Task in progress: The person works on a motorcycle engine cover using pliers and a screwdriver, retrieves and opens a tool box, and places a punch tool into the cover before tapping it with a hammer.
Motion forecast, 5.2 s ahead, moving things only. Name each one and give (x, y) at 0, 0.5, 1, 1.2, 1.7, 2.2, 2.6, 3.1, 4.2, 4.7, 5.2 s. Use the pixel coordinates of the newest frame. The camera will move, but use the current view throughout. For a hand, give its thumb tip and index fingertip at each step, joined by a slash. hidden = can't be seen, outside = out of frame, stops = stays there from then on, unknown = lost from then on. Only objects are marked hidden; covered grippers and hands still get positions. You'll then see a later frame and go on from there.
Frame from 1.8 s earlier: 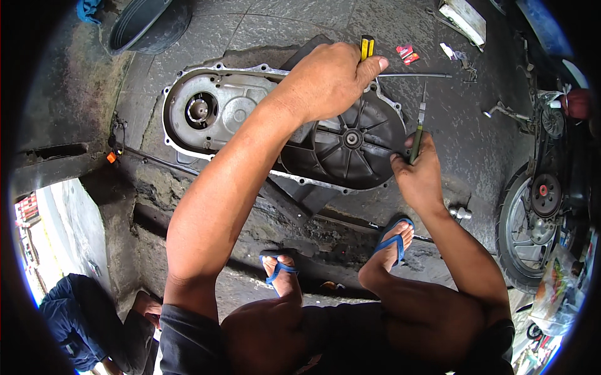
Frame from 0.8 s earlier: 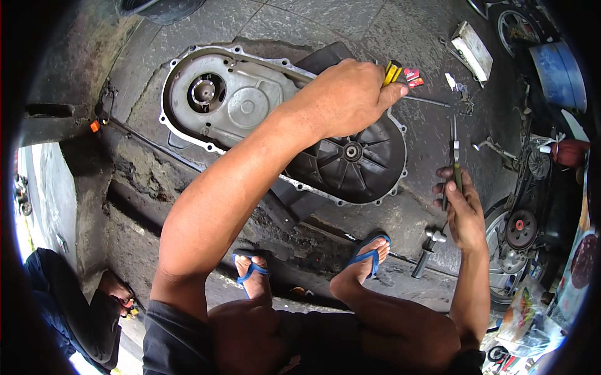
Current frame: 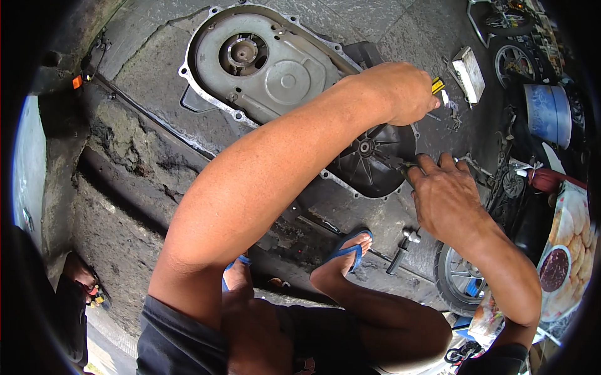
metal engine cover: (305, 101) (304, 100) (305, 99) (307, 98) (305, 96) (304, 97) (304, 98) (306, 96) (303, 95) (301, 93) (300, 78)
green-handled long-nose pliers: (406, 169) (403, 161) (391, 165) (391, 164) (393, 169) (400, 164) (401, 162) (397, 161) stops
right hand: (427, 196)/(421, 175) (426, 192)/(421, 170) (414, 187)/(413, 170) (412, 180)/(413, 167) (413, 195)/(414, 178) (420, 191)/(417, 170) (424, 187)/(420, 167) (420, 179)/(418, 168) (415, 185)/(416, 176) (416, 184)/(418, 174) (414, 189)/(414, 178)

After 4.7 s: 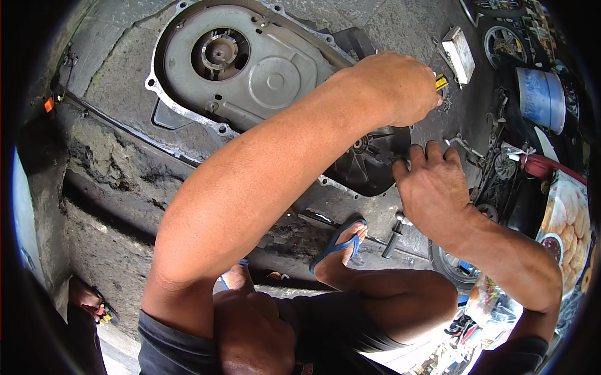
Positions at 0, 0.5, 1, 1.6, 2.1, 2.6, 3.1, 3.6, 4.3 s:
metal engine cover: (289, 98) (303, 97) stops
yellow-handled screwdriver: (436, 84) (438, 92) (433, 134) (430, 137) (438, 130) (437, 119) (438, 112) (415, 102) (410, 100)
left hand: (440, 102)/(404, 98) (442, 109)/(404, 105) (425, 149)/(414, 131) (420, 153)/(418, 135) (429, 146)/(413, 129) (428, 135)/(410, 117) (430, 129)/(408, 118) (429, 111)/(404, 98) (427, 110)/(399, 98)

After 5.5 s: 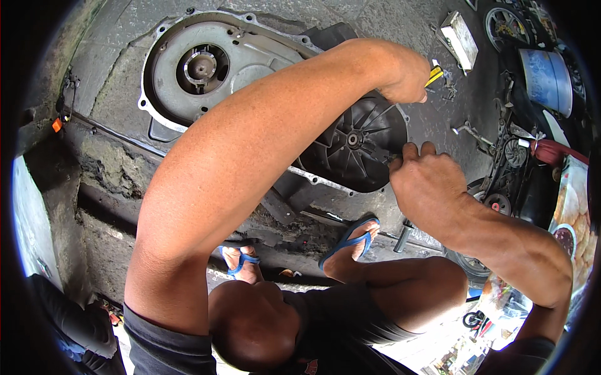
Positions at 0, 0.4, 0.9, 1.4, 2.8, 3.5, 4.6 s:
yellow-handled screwdriver: (428, 79) (437, 119) (437, 122) (405, 90) (413, 94) (415, 94) (421, 108)
green-handled long-nose pliers: (389, 158) (386, 158) (389, 157) (388, 156) (396, 148) (395, 149) (386, 161)
left hand: (426, 102)/(394, 96) (423, 133)/(405, 117) (418, 134)/(423, 118) (421, 100)/(400, 95) (423, 106)/(402, 100) (421, 106)/(402, 100) (421, 125)/(409, 107)
right hand: (412, 183)/(411, 171) (411, 183)/(411, 171) (410, 183)/(410, 174) (411, 180)/(412, 171) (421, 180)/(418, 156) (418, 167)/(415, 155) (409, 184)/(408, 176)

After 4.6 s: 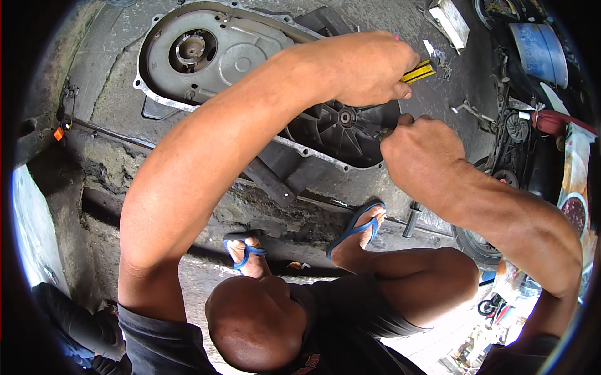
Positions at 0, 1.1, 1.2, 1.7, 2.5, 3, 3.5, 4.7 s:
yellow-handled screwdriver: (409, 76) (402, 104) (401, 106) (428, 87) (402, 75) (373, 86) hidden (434, 88)
left hand: (412, 91)/(398, 76) (397, 118)/(395, 96) (401, 119)/(397, 94) (430, 94)/(415, 77) (433, 48)/(426, 40) (435, 61)/(428, 40) (431, 88)/(435, 70) (427, 96)/(431, 76)

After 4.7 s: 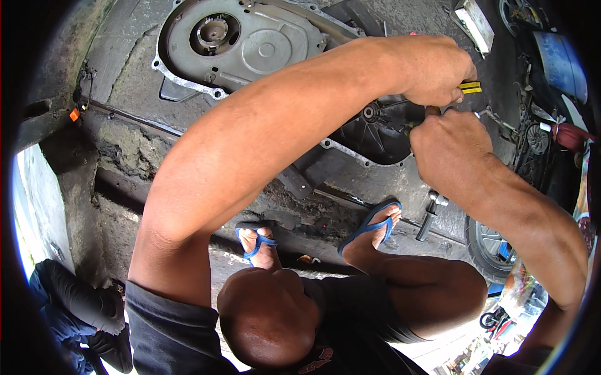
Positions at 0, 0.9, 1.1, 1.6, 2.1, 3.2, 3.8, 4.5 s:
yellow-handled screwdriver: (462, 89) (422, 68) (418, 65) stops
green-handled long-nose pliers: (408, 128) (420, 138) (417, 136) (417, 132) (417, 130) stops
left hand: (456, 97)/(460, 77) (432, 49)/(428, 48) (430, 46)/(428, 45) (426, 46)/(421, 46) (421, 48)/(418, 48) (419, 47)/(419, 49) (429, 48)/(416, 51) (431, 49)/(417, 51)
right hand: (434, 150)/(437, 148) (446, 166)/(443, 146) (444, 166)/(437, 143) (446, 162)/(441, 141) (445, 160)/(443, 142) (447, 158)/(445, 140) stops

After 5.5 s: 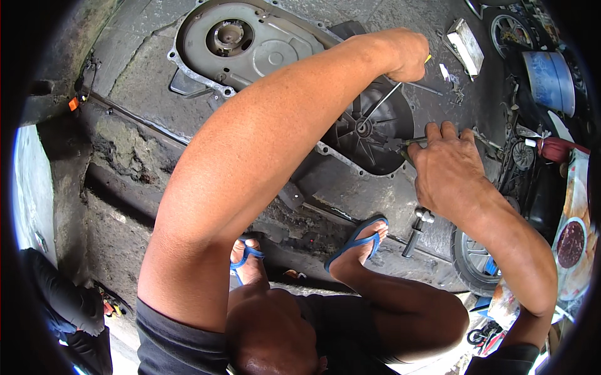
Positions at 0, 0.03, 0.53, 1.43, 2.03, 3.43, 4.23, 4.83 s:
metal engine cover: (294, 82) (294, 82) (294, 82) (294, 82) (294, 82) (311, 73) (295, 101) (289, 102)
yellow-handled screwdriver: (398, 85) (397, 86) (398, 82) (397, 81) (395, 82) (386, 103) (321, 117) (281, 159)
green-handled long-nose pliers: (402, 146) (401, 146) (402, 142) (401, 141) (401, 149) (387, 170) (396, 171) (393, 189)
left hand: (421, 73)/(404, 65) (421, 73)/(404, 65) (419, 71)/(404, 63) (409, 66)/(403, 64) (418, 70)/(401, 61) (405, 82)/(402, 80) (332, 121)/(330, 121) (283, 153)/(272, 133)
right hand: (430, 170)/(428, 154) (430, 170)/(427, 154) (431, 170)/(431, 152) (428, 172)/(428, 158) (427, 178)/(428, 166) (408, 193)/(416, 187) (416, 204)/(420, 195) (405, 220)/(411, 220)

